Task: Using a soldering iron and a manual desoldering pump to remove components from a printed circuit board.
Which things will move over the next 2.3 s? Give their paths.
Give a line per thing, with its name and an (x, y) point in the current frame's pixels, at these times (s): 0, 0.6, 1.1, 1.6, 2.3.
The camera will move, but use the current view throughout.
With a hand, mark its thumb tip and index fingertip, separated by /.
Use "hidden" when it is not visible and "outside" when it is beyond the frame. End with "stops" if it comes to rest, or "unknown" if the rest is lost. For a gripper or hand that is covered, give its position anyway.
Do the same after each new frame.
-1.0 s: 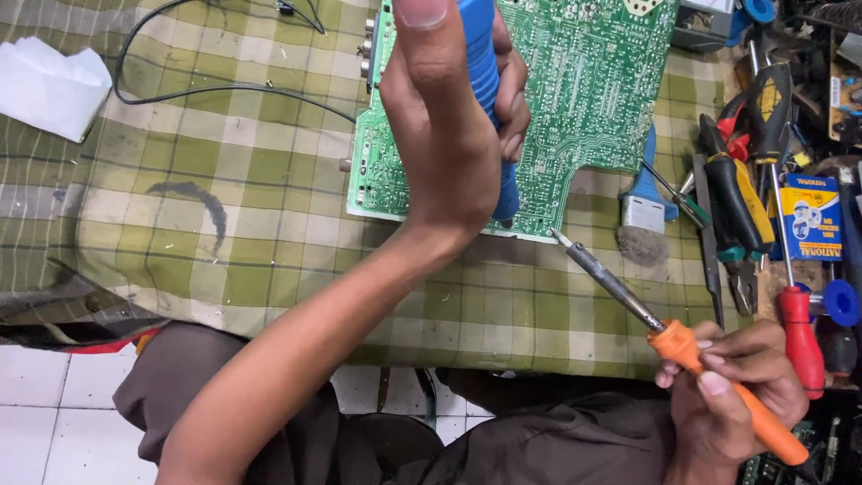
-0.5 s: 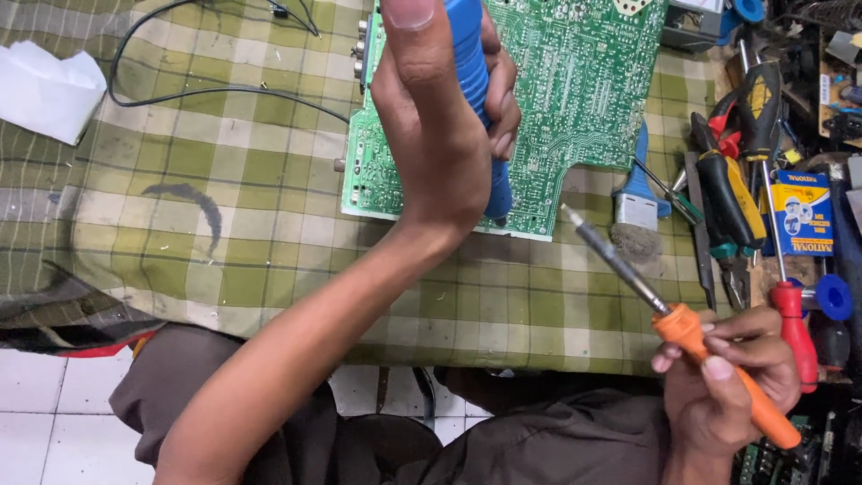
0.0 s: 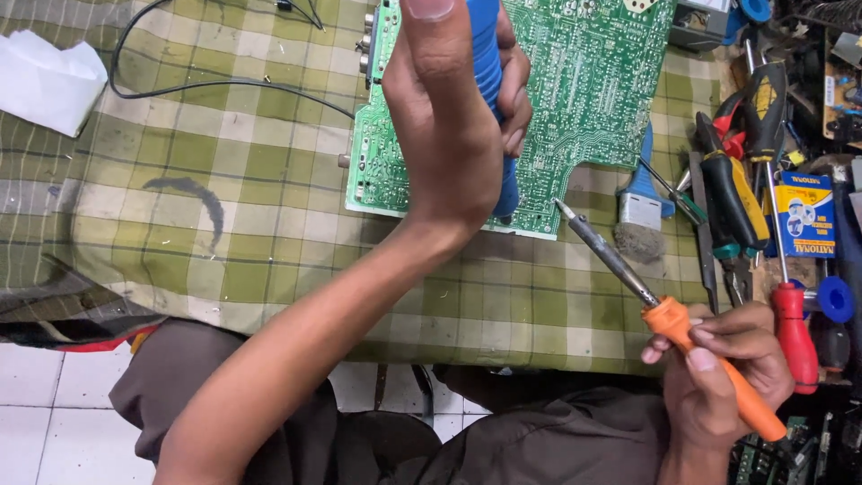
orange-handled soldering iron: (671, 322) (647, 339) (666, 337) (672, 336) (725, 342)
blue desoldering pump: (488, 84) (505, 86) (538, 62) (659, 48) (642, 2)
left hand: (445, 14)/(504, 53) (470, 17)/(518, 54) outside/(554, 27) outside/(659, 12) unknown
right hand: (698, 348)/(704, 351) (653, 373)/(658, 368) (671, 372)/(677, 366) (684, 374)/(683, 369) (745, 380)/(752, 377)

